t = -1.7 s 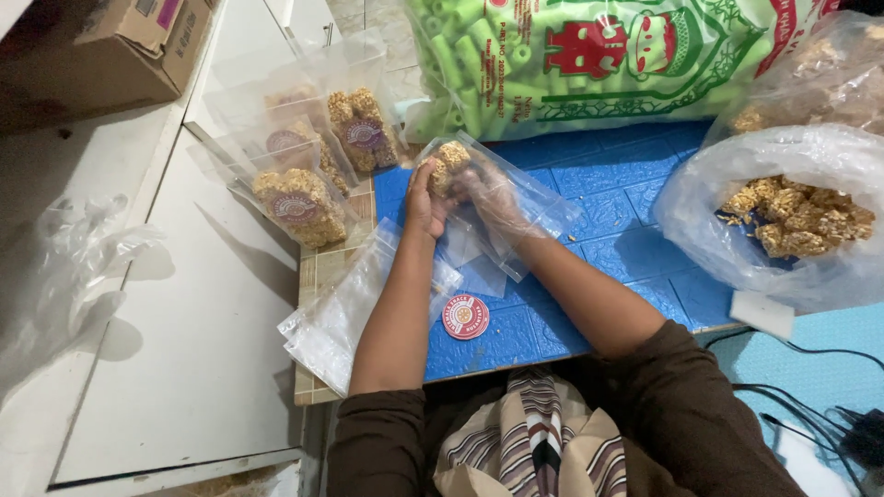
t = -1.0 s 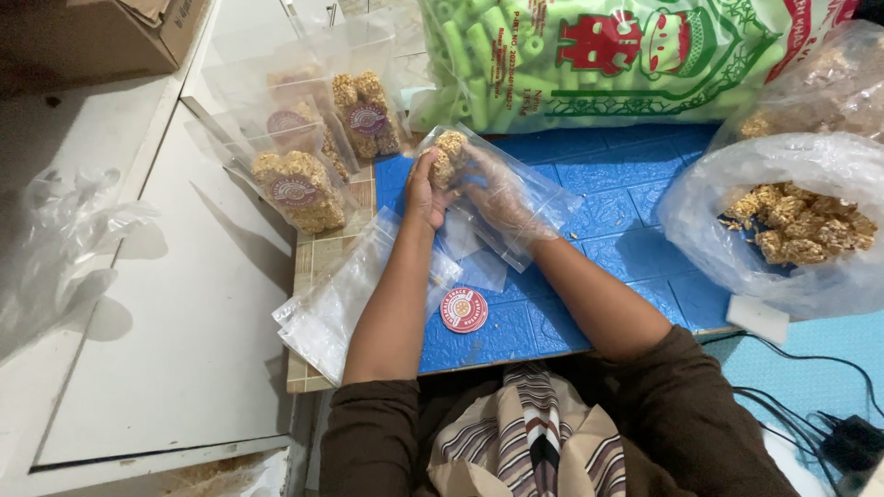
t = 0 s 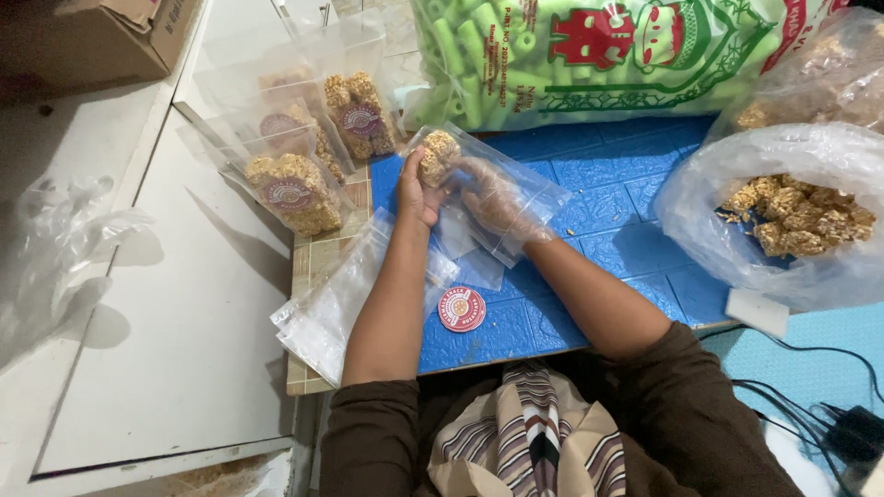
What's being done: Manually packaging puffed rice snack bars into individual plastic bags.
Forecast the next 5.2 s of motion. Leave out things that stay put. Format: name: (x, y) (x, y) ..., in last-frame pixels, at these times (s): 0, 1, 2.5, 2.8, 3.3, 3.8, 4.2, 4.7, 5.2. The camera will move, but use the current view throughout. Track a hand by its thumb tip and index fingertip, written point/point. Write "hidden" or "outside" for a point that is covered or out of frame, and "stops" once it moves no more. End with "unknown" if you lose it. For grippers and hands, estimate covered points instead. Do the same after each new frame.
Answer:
puffed rice snack piece: hidden hidden hidden hidden hidden (794, 215) (769, 223) (620, 255) (557, 227)
left hand: (420, 145)/(423, 151) (427, 147)/(431, 152) (433, 142)/(447, 147) (433, 142)/(446, 146) (429, 142)/(443, 148) (425, 140)/(440, 146) (416, 150)/(433, 143) (410, 145)/(430, 152) (407, 145)/(429, 150)
right hand: (462, 192)/(452, 162) (457, 195)/(456, 203) (818, 191)/(827, 200) (823, 190)/(836, 180) (793, 188)/(810, 188) (776, 235)/(802, 192) (759, 245)/(782, 208) (622, 271)/(613, 240) (550, 249)/(556, 213)

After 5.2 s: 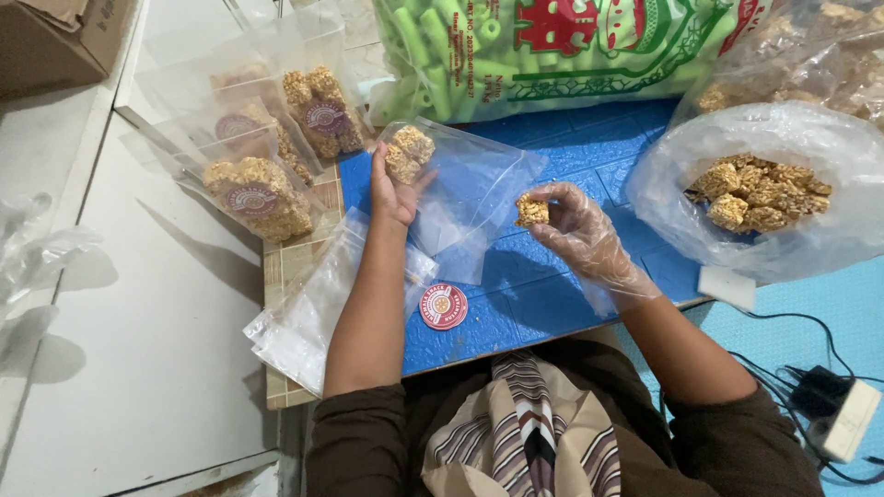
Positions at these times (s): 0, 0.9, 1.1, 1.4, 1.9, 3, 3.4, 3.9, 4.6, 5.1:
puffed rice snack piece: (533, 211) (482, 209) (464, 195) (432, 176) (420, 182) (407, 178) (414, 177) (411, 177) stops
right hand: (528, 234)/(531, 198) (488, 209)/(468, 193) (459, 204)/(446, 171) (432, 187)/(417, 157) (425, 192)/(410, 165) (424, 196)/(418, 164) (429, 191)/(426, 151) (432, 197)/(420, 147) (435, 198)/(420, 148) (435, 205)/(421, 168)

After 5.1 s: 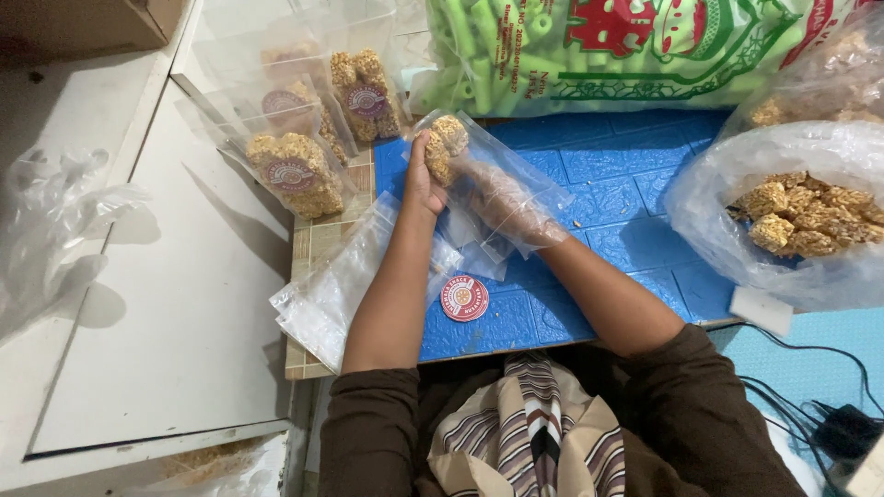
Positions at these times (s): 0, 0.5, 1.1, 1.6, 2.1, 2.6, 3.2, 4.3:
puffed rice snack piece: hidden hidden hidden hidden hidden hidden (790, 221) (549, 217)
right hand: (469, 197)/(459, 160) (477, 203)/(465, 165) (547, 250)/(524, 220) (724, 248)/(714, 225) (792, 224)/(814, 186) (769, 216)/(797, 199) (778, 246)/(803, 207) (558, 224)/(547, 198)

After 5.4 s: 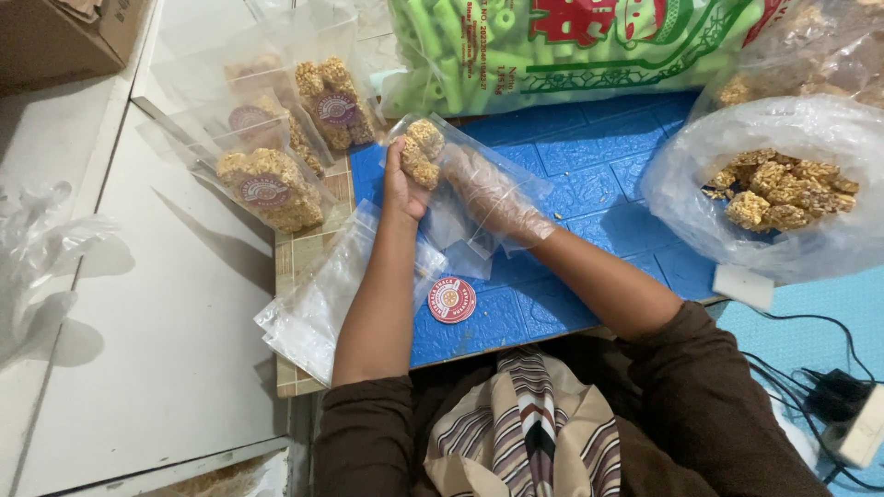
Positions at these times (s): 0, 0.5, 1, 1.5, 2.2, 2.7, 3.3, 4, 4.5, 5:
right hand: (442, 159)/(441, 150) (444, 154)/(445, 140) (440, 141)/(447, 137) (452, 174)/(443, 139) (468, 185)/(449, 147) (460, 199)/(433, 170) (455, 211)/(429, 176) (433, 184)/(431, 166) (512, 231)/(479, 208) (656, 232)/(631, 213)

